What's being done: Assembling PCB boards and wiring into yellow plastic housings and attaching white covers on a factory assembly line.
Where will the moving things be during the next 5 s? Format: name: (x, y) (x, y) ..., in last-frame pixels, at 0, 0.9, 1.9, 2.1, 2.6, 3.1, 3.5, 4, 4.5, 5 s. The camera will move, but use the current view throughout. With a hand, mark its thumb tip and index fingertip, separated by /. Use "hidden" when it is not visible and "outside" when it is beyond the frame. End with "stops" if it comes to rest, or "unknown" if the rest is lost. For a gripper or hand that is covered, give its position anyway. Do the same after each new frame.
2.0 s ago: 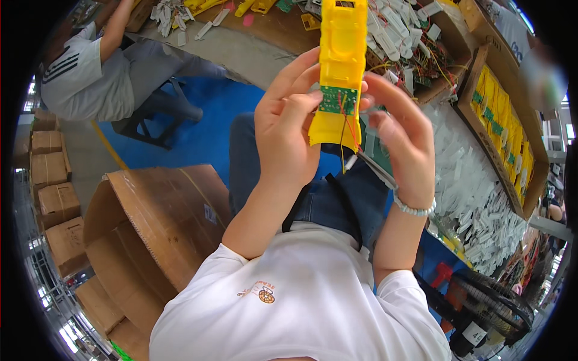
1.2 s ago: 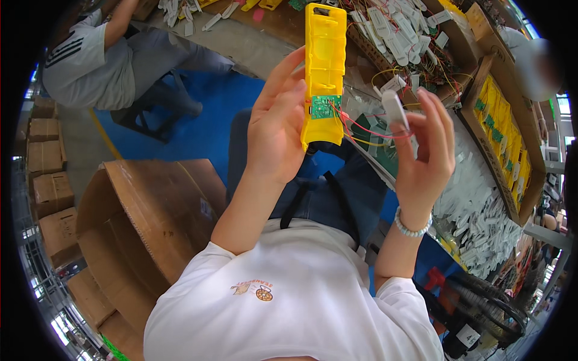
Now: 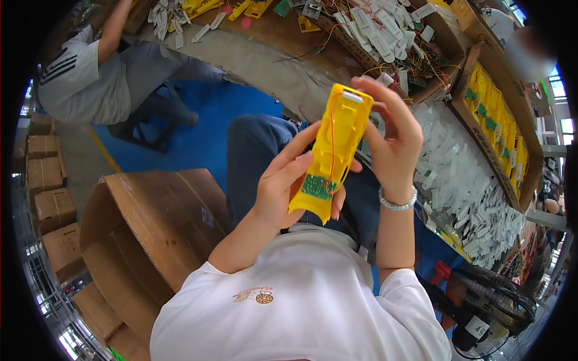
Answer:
yellow plastic housing with green circuit board: (333, 151) (316, 128) (310, 130) (314, 124) (294, 114) (291, 106) (292, 97) (257, 98) (251, 118) (215, 127)
white rectangular wired module: (353, 97) (330, 79) (316, 82) (323, 77) (286, 62) (283, 59) (288, 50) (244, 52) hidden hidden
left hand: (305, 151)/(329, 116) (286, 137)/(296, 106) (287, 142)/(292, 117) (291, 139)/(289, 109) (277, 119)/(288, 91) (276, 115)/(273, 91) (272, 107)/(273, 84) (237, 101)/(248, 78) (247, 126)/(250, 107) (216, 136)/(216, 119)
right hand: (364, 110)/(367, 84) (341, 130)/(319, 105) (329, 130)/(319, 102) (333, 126)/(323, 95) (327, 131)/(324, 105) (302, 141)/(308, 128) (299, 145)/(306, 130) (290, 185)/(292, 158) outside outside

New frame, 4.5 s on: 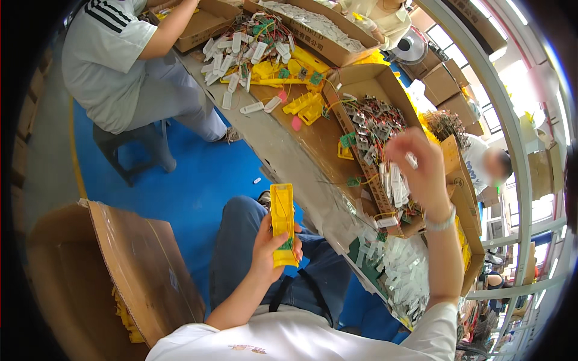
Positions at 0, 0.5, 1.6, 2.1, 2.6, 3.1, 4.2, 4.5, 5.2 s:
yellow plastic housing with green circuit board: (284, 224) (235, 212) (215, 198) (253, 215) (320, 253) (346, 223) (364, 228) stops
white rectangular wired module: hidden hidden hidden hidden (336, 194) (362, 176) (383, 185) (383, 187) hidden
white oval slotted cover: hidden hidden hidden (390, 100) (343, 291) (388, 261) (387, 257) (381, 256) (370, 254)
left hand: (283, 232)/(281, 211) (237, 223)/(235, 203) (211, 205)/(216, 185) (220, 220)/(250, 187) (306, 262)/(313, 213) (332, 213)/(352, 203) (352, 221)/(366, 208) (355, 224)/(365, 209) (367, 228)/(359, 204)
right hand: (387, 153)/(390, 148) (354, 38)/(350, 34) (355, 23)/(351, 19) (411, 107)/(401, 95) (348, 289)/(353, 285) (387, 264)/(397, 251) (374, 265)/(394, 250) (367, 260)/(387, 249) (373, 258)/(384, 243)

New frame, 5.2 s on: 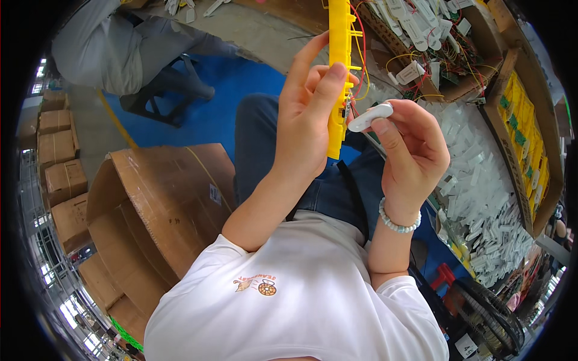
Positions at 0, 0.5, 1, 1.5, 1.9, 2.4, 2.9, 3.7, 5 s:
yellow plastic housing with green circuit board: (340, 72) (348, 78) (352, 80) (347, 83) (352, 80) (337, 82) (328, 84) (284, 73) (273, 85)
white rectangular wired module: hidden hidden hidden hidden hidden hidden hidden (223, 36) (212, 52)
white oval slotted cover: (370, 117) (361, 116) (351, 114) (349, 113) (351, 117) (346, 118) (328, 112) (298, 109) (296, 126)
left hand: (336, 65)/(330, 39) (344, 74)/(346, 51) (341, 83)/(344, 55) (335, 84)/(339, 55) (335, 83)/(337, 56) (321, 86)/(329, 62) (305, 81)/(328, 67) (254, 90)/(300, 53) (247, 104)/(302, 66)
right hand: (378, 125)/(394, 98) (370, 121)/(379, 102) (360, 116)/(366, 99) (356, 115)/(360, 98) (356, 118)/(357, 114) (351, 117)/(357, 118) (335, 117)/(342, 111) (319, 134)/(348, 97) (329, 137)/(341, 99)

